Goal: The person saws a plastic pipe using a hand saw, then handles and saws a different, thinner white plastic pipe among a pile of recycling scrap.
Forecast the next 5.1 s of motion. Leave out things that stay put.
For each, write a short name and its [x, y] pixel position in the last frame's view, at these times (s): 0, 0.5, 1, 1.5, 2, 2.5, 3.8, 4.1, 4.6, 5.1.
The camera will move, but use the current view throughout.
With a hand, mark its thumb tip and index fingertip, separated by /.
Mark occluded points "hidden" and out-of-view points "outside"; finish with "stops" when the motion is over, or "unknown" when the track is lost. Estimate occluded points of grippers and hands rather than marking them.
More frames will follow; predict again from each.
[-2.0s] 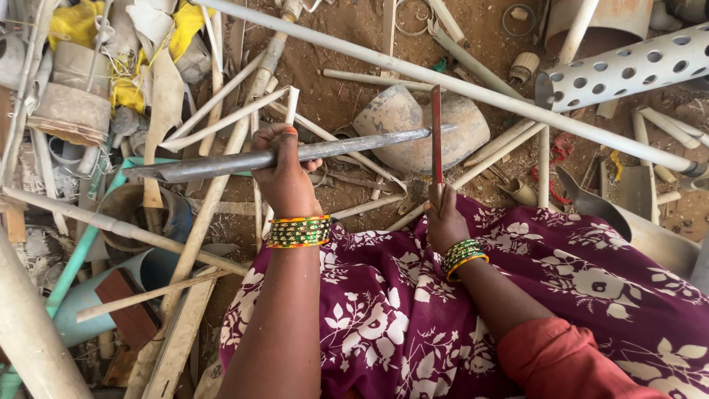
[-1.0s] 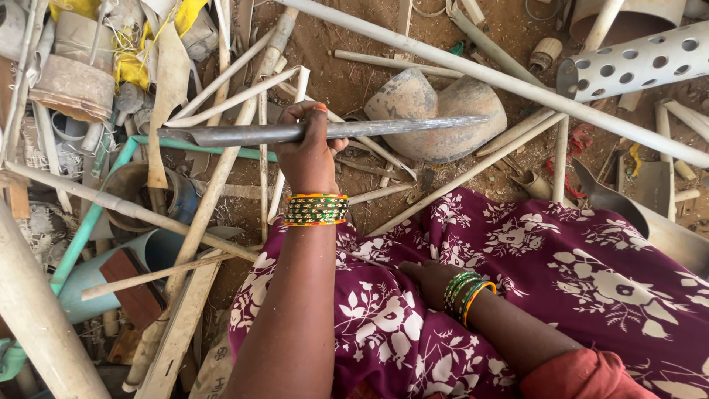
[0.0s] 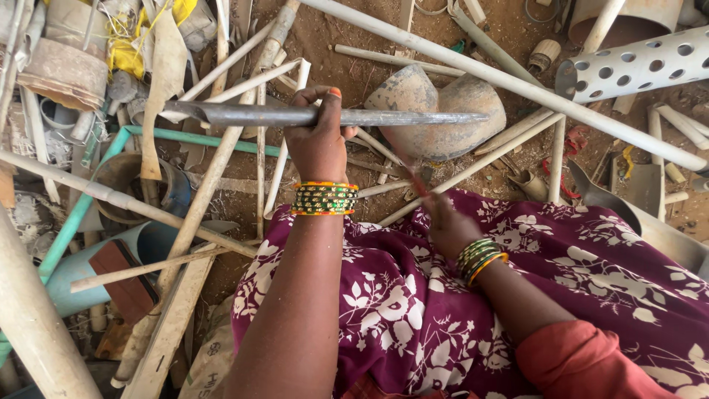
dark grey plastic pipe: [327, 116] [338, 117] [364, 137] [352, 197] [369, 195] [364, 182] [367, 171] [370, 173] [377, 171] [369, 166]
red-bladed hand saw: [414, 177] [228, 164] [376, 177] [530, 190] [502, 147] [429, 184] hidden [479, 178] [409, 186] [411, 177]
left hand: [335, 89]/[333, 92] [356, 89]/[352, 93] [399, 118]/[389, 124] [349, 176]/[349, 182] [353, 192]/[355, 192] [332, 168]/[334, 172] [345, 169]/[337, 174] [352, 173]/[343, 174] [354, 169]/[346, 173] [347, 162]/[339, 164]
right hand: [431, 230]/[431, 201] [319, 234]/[316, 206] [390, 217]/[388, 188] [545, 242]/[549, 219] [510, 200]/[507, 177] [453, 216]/[447, 191] [447, 217]/[445, 197] [459, 216]/[446, 203] [433, 233]/[432, 201] [436, 246]/[447, 201]

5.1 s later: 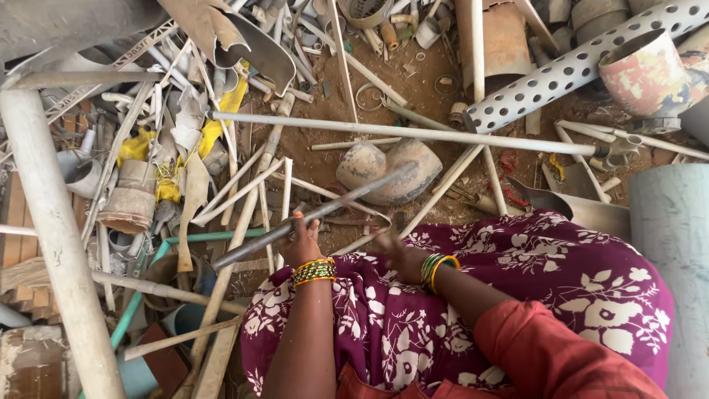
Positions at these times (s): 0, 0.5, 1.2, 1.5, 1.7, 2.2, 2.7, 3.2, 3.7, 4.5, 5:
red-bladed hand saw: [360, 216] [409, 204] [370, 214] [335, 225] [397, 202] [355, 218] [339, 220] [374, 204] [400, 200] [394, 201] [392, 198]
right hand: [398, 266]/[397, 228] [409, 246]/[408, 222] [389, 254]/[388, 228] [386, 269]/[379, 234] [393, 248]/[395, 221] [381, 251]/[381, 226] [385, 260]/[383, 230] [389, 252]/[388, 218] [385, 258]/[387, 213] [393, 248]/[398, 223] [389, 243]/[389, 210]

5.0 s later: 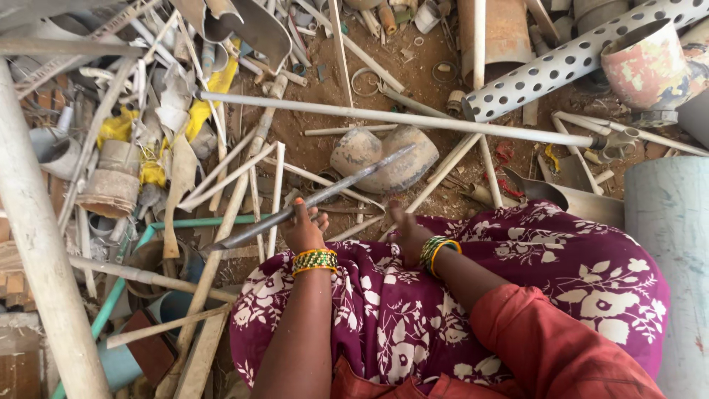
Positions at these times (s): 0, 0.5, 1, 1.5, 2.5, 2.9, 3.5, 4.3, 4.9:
dark grey plastic pipe: [316, 198] [315, 196] [315, 203] [313, 203] [303, 206] [308, 200] [314, 205] [316, 205] [321, 206]
red-bladed hand saw: [392, 191] [362, 200] [384, 197] [377, 196] [354, 210] [379, 192] [339, 201] [362, 206] [344, 213]
left hand: [299, 199]/[298, 204] [297, 200]/[296, 205] [298, 203]/[298, 209] [296, 204]/[297, 210] [292, 204]/[290, 209] [296, 199]/[297, 204] [289, 195]/[304, 194] stops
right hand: [388, 235]/[388, 202] [387, 240]/[392, 213] [391, 236]/[399, 213] [392, 235]/[393, 207] [379, 251]/[382, 224] [383, 236]/[384, 210] [375, 245]/[379, 215] [376, 245]/[377, 222] [370, 252]/[373, 224]

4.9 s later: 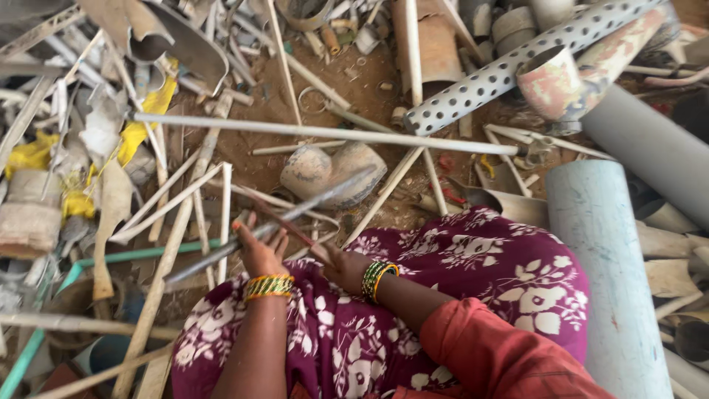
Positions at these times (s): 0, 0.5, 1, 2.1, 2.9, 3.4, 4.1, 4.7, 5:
dark grey plastic pipe: [271, 225] [243, 224] [261, 208] [366, 165] hidden hidden hidden hidden hidden
red-bladed hand saw: [297, 231] [331, 199] [345, 165] [434, 131] [554, 65] [669, 2] [367, 101] [364, 141] [361, 144]
short off-white pipe with a broken end: [367, 123] [367, 123] [367, 123] [367, 123] [367, 123] [367, 123] [367, 123] [367, 123] [341, 135]
long thin light grey pipe: [328, 133] [328, 133] [328, 133] [328, 133] [328, 133] [328, 133] [328, 133] [247, 121] [249, 136]
left hand: [236, 223]/[256, 216] [238, 213]/[243, 208] [265, 212]/[267, 207] [296, 209]/[310, 192] [344, 241]/[347, 223] [364, 273]/[361, 257] [378, 294]/[387, 277] [393, 295]/[406, 279] [391, 294]/[403, 275]
right hand: [325, 269]/[327, 240] [340, 235]/[339, 220] [350, 216]/[363, 195] [374, 171]/[389, 155] [702, 172]/[696, 163] [572, 86]/[597, 54] [388, 129]/[397, 119] [384, 160]/[391, 151] [382, 165]/[386, 156]

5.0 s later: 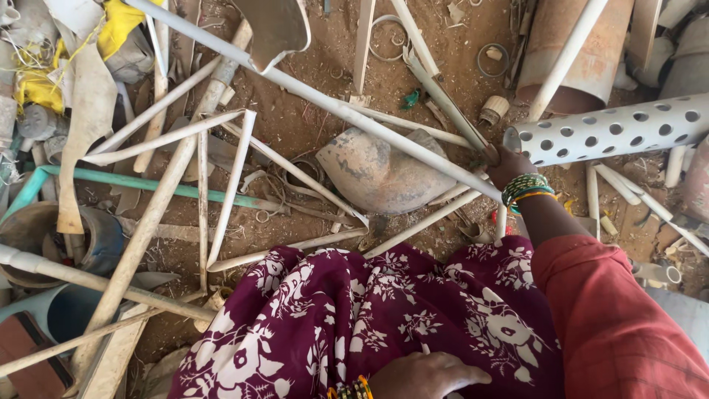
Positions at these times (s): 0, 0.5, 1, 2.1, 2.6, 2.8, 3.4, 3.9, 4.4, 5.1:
red-bladed hand saw: [468, 127] [457, 144] [466, 126] [609, 115] [499, 301] [511, 276] [554, 282] [567, 263] [526, 299] [585, 251]
short off-white pipe with a broken end: [448, 106] [452, 108] [439, 95] [474, 109] [382, 271] [396, 215] [440, 257] [496, 239] [492, 234] [511, 241]
long thin light grey pipe: [360, 120] [343, 122] [350, 124] [456, 232] stops
left hand: outside/[486, 376] outside/[483, 375] [464, 398]/[481, 374] [458, 367]/[457, 332] [437, 327]/[446, 274] [427, 318]/[419, 267] [453, 370]/[445, 302] [441, 340]/[432, 273] [421, 314]/[411, 290] [418, 304]/[401, 279]
right hand: [483, 169]/[491, 157] [477, 168]/[487, 170] [475, 167]/[481, 148] [569, 164]/[556, 146] outside/[476, 360] [509, 370]/[518, 329] [541, 328]/[545, 280] [573, 326]/[587, 288] [540, 323]/[527, 294] [555, 315]/[563, 267]

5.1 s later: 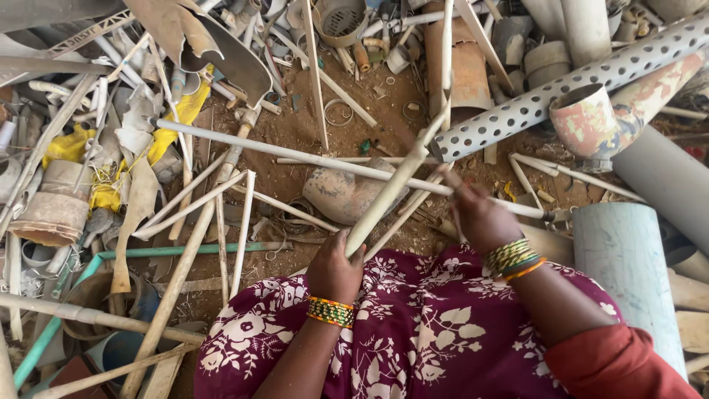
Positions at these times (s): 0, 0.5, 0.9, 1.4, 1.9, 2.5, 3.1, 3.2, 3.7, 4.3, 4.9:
red-bladed hand saw: [441, 170] [481, 129] [443, 172] [421, 198] [434, 184] [426, 192] [423, 196] [435, 187] [424, 191] [428, 177] [430, 180]
short off-white pipe with a broken end: [399, 180] [371, 163] [372, 165] [375, 173] [382, 174] [377, 172] [379, 173] [379, 175] [376, 175] [375, 171] [374, 168]
left hand: [361, 247]/[344, 233] [353, 238]/[341, 219] [335, 235]/[323, 216] [345, 243]/[332, 223] [348, 244]/[339, 221] [340, 243]/[332, 221] [337, 242]/[330, 221] [337, 243]/[330, 221] [352, 246]/[339, 226] [341, 240]/[332, 219] [336, 240]/[328, 216]
right hand: [449, 219]/[437, 186] [494, 200]/[490, 159] [479, 211]/[465, 180] [434, 246]/[427, 212] [442, 230]/[442, 207] [438, 234]/[437, 203] [439, 234]/[433, 206] [442, 226]/[437, 201] [441, 231]/[436, 200] [446, 223]/[439, 191] [451, 226]/[442, 192]

